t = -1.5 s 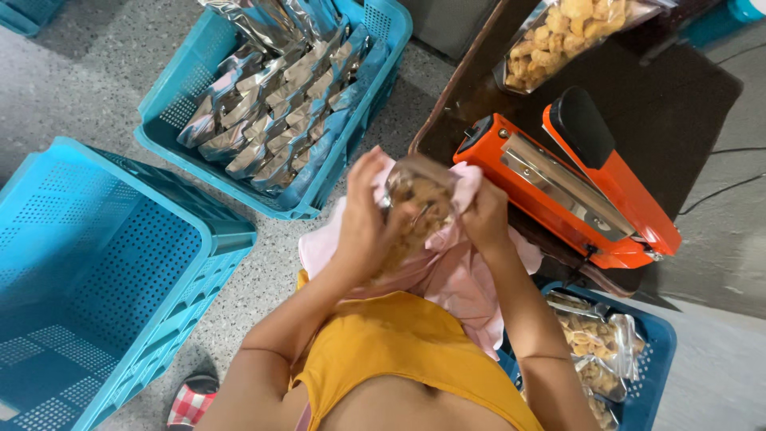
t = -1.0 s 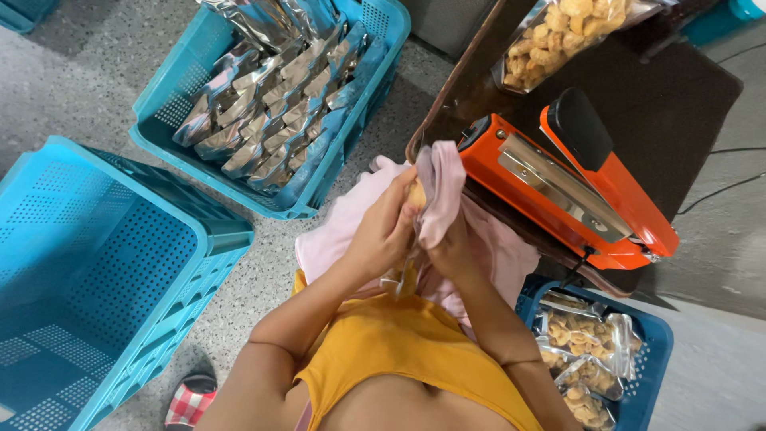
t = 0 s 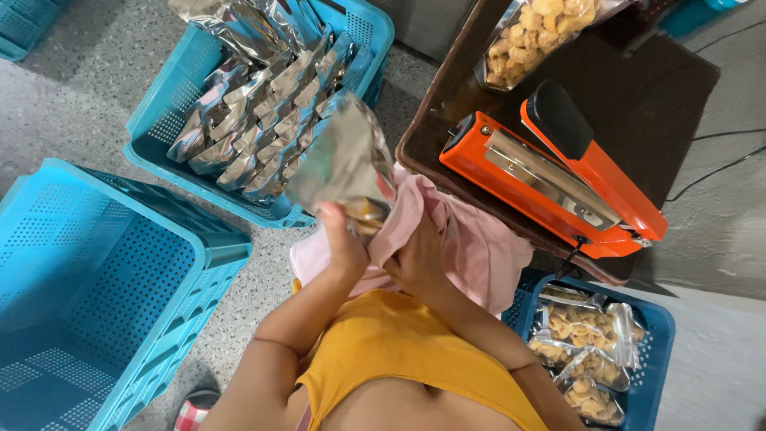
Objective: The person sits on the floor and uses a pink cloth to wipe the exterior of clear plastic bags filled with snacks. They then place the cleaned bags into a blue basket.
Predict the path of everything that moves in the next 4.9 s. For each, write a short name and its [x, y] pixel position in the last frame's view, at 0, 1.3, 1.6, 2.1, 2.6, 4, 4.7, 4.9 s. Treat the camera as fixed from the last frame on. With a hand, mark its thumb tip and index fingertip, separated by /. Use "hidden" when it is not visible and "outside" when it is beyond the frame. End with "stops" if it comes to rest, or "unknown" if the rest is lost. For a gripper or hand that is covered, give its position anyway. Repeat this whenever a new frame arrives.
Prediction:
pink cloth: [443, 239] [436, 231] [438, 239] [414, 245] [435, 240] [445, 239] [392, 239] [379, 233]
clear and silver snack bag: [347, 168] [358, 169] [341, 158] [458, 67] [553, 51] outside [513, 67] [513, 67]
left hand: [321, 204]/[350, 179] [344, 199]/[366, 182] [300, 180]/[308, 151] [408, 60]/[409, 28] [502, 28]/[511, 14] [559, 40]/outside [206, 11]/[159, 16] [171, 3]/[145, 11]
right hand: [375, 244]/[386, 217] [360, 203]/[393, 150] [361, 231]/[399, 181] [390, 239]/[394, 220] [398, 239]/[396, 227] [402, 234]/[400, 225] [380, 251]/[392, 226] [400, 250]/[396, 221]

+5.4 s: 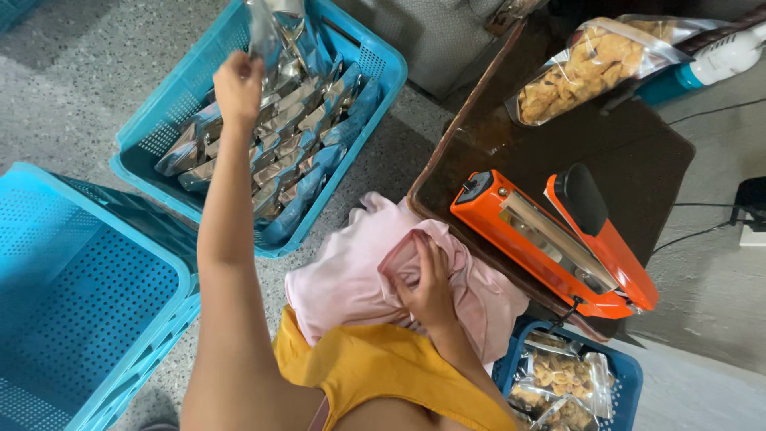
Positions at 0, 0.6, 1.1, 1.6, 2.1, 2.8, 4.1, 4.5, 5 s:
pink cloth: [401, 275] [462, 305] [478, 321] [464, 310] [460, 299] [453, 306] stops
clear and silver snack bag: [266, 42] [371, 261] [378, 273] [393, 293] [382, 298] [391, 300] [400, 288] [399, 302] [400, 298]
left hand: [258, 59]/[251, 67] [424, 292]/[419, 290] [439, 293]/[456, 266] [440, 246]/[431, 248] [433, 265]/[435, 243] [431, 251]/[438, 244] [418, 245]/[428, 235] [423, 256]/[425, 246] [416, 252]/[422, 245]
right hand: [391, 272]/[413, 237] [465, 290]/[465, 263] [448, 312]/[452, 278] [466, 284]/[462, 281] [423, 293]/[445, 268] [441, 267]/[443, 252] [462, 283]/[482, 259] [440, 254]/[440, 235] [455, 275]/[460, 256]

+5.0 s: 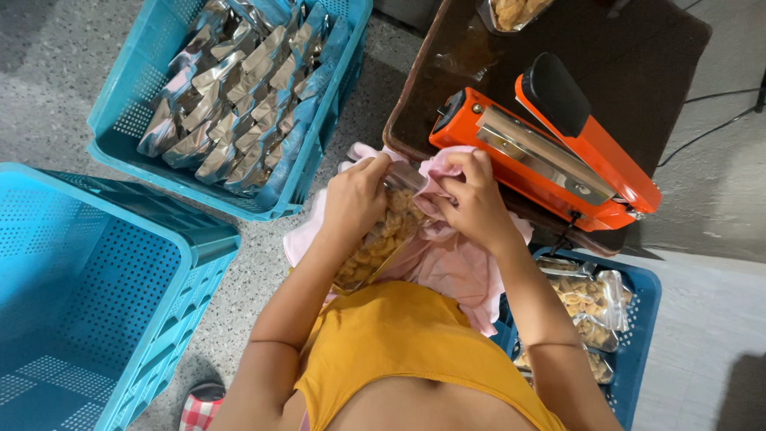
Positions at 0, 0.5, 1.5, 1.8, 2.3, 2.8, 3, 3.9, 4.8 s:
pink cloth: [437, 233] [437, 234] [442, 225] [427, 212] [425, 213] [441, 237] [435, 235] [418, 216] [418, 232]
clear and silver snack bag: [381, 233] [380, 230] [399, 182] [376, 192] [365, 167] [344, 142] [384, 135] [385, 152] [414, 27]
left hand: [385, 182]/[390, 173] [376, 174]/[384, 166] [401, 203]/[388, 160] [401, 208]/[370, 166] [369, 215]/[358, 176] [307, 168]/[331, 161] [331, 139]/[337, 118] [361, 190]/[372, 156] outside
right hand: [430, 198]/[432, 178] [434, 199]/[434, 187] [412, 198]/[416, 176] [387, 193]/[412, 160] [383, 206]/[417, 154] [392, 238]/[426, 191] [407, 247]/[438, 206] [379, 207]/[412, 167] [384, 235]/[391, 216]

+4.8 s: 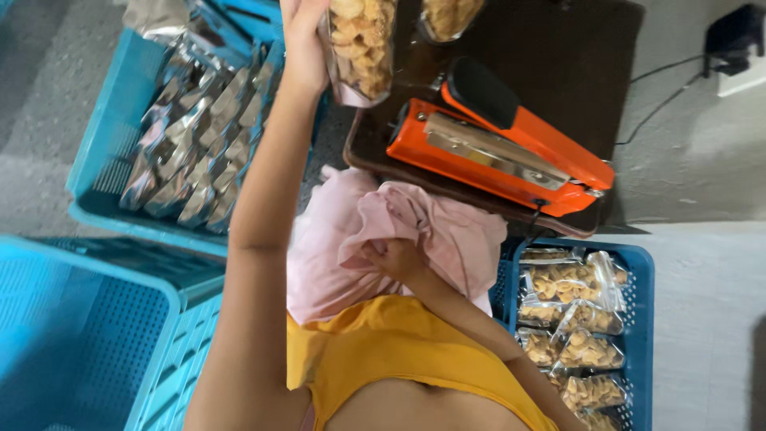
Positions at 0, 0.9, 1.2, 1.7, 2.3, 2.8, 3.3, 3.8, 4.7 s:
pink cloth: [395, 239] [399, 236] [380, 241] [379, 232] [374, 229] [411, 232] [430, 244] [445, 241] [425, 240]
clear and silver snack bag: [359, 48] [477, 15] [466, 34] stops
clear and silver snack bag: hidden [152, 3] [152, 3] [137, 16] [143, 20] [279, 243] [376, 271] [396, 278] [388, 282]
left hand: outside [448, 0]/outside [256, 13]/outside outside [160, 28]/[161, 37] [386, 254]/[381, 237] [390, 196]/[386, 194] [398, 205]/[401, 203] [396, 211]/[399, 200]
right hand: [362, 246]/[367, 227] [371, 242]/[375, 237] [377, 234]/[380, 233] [373, 228]/[376, 231] [376, 227]/[377, 232] [394, 244]/[394, 250] [426, 215]/[427, 211] [420, 257]/[430, 207] [409, 225]/[406, 208]

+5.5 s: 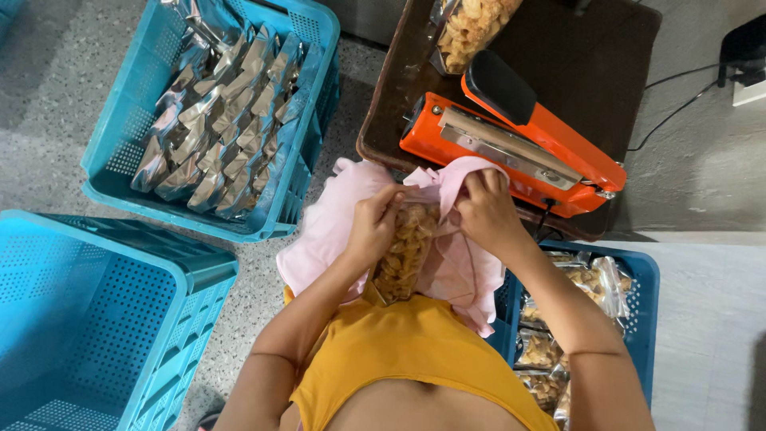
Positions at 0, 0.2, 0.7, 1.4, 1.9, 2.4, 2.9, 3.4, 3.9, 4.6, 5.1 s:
pink cloth: [443, 227] [447, 235] [448, 236] [448, 248] [450, 248] [431, 226] [443, 235] [446, 231] [430, 236] [441, 224] [445, 234]
clear and silver snack bag: [405, 245] [408, 246] [406, 250] [390, 253] [403, 214] [385, 191] [393, 172] [357, 171] [380, 124] [382, 174] [385, 177]
left hand: [400, 196]/[413, 190] [406, 193]/[417, 185] [411, 195]/[414, 191] [401, 200]/[412, 191] [399, 174]/[378, 145] [383, 204]/[381, 160] [416, 217]/[387, 171] [369, 221]/[377, 196] [347, 136]/[320, 110] [385, 210]/[376, 161] [390, 226]/[372, 163]
right hand: [450, 213]/[450, 196] [467, 216]/[469, 205] [434, 197]/[437, 185] [430, 225]/[431, 196] [469, 178]/[468, 165] [402, 212]/[418, 167] [394, 225]/[408, 186] [384, 246]/[407, 195] [406, 241]/[430, 202] [386, 210]/[409, 167] [381, 220]/[415, 175]

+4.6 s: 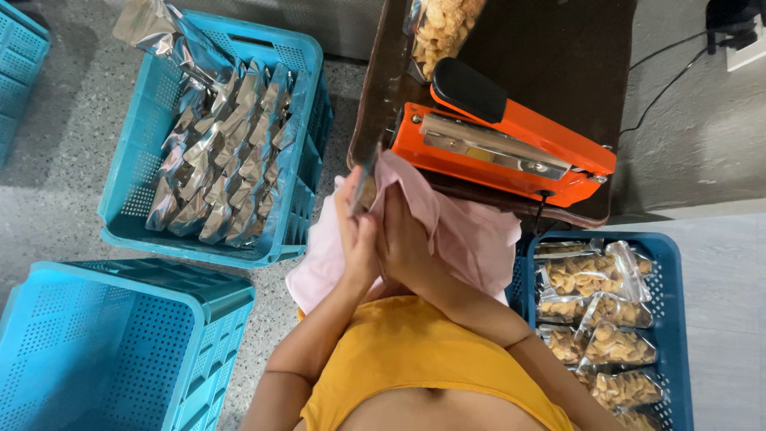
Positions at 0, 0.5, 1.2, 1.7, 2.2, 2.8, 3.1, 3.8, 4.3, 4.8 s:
pink cloth: [425, 227] [433, 237] [401, 240] [410, 242] [392, 245] [371, 228] [370, 224] [414, 252] [430, 267] [440, 261]
clear and silver snack bag: [365, 186] [367, 189] [389, 26] [442, 44] [430, 50] stops
clear and silver snack bag: [165, 36] [165, 36] [165, 36] [165, 36] [165, 36] [165, 36] [138, 32] [313, 243] [375, 258] [385, 277]
left hand: [363, 220]/[355, 174] [368, 235]/[349, 177] [380, 3]/outside [426, 23]/[431, 4] [341, 55]/[323, 8] [97, 27]/[66, 31] [120, 16]/[123, 33] [386, 243]/[377, 241] [394, 200]/[375, 194] [393, 211]/[388, 208]
right hand: [368, 220]/[388, 176] [368, 230]/[397, 182] [402, 227]/[400, 189] [431, 239]/[434, 205] [405, 239]/[401, 207] [383, 210]/[381, 186] [386, 210]/[384, 188] [410, 251]/[408, 233] [441, 231]/[434, 218] [440, 231]/[443, 209]

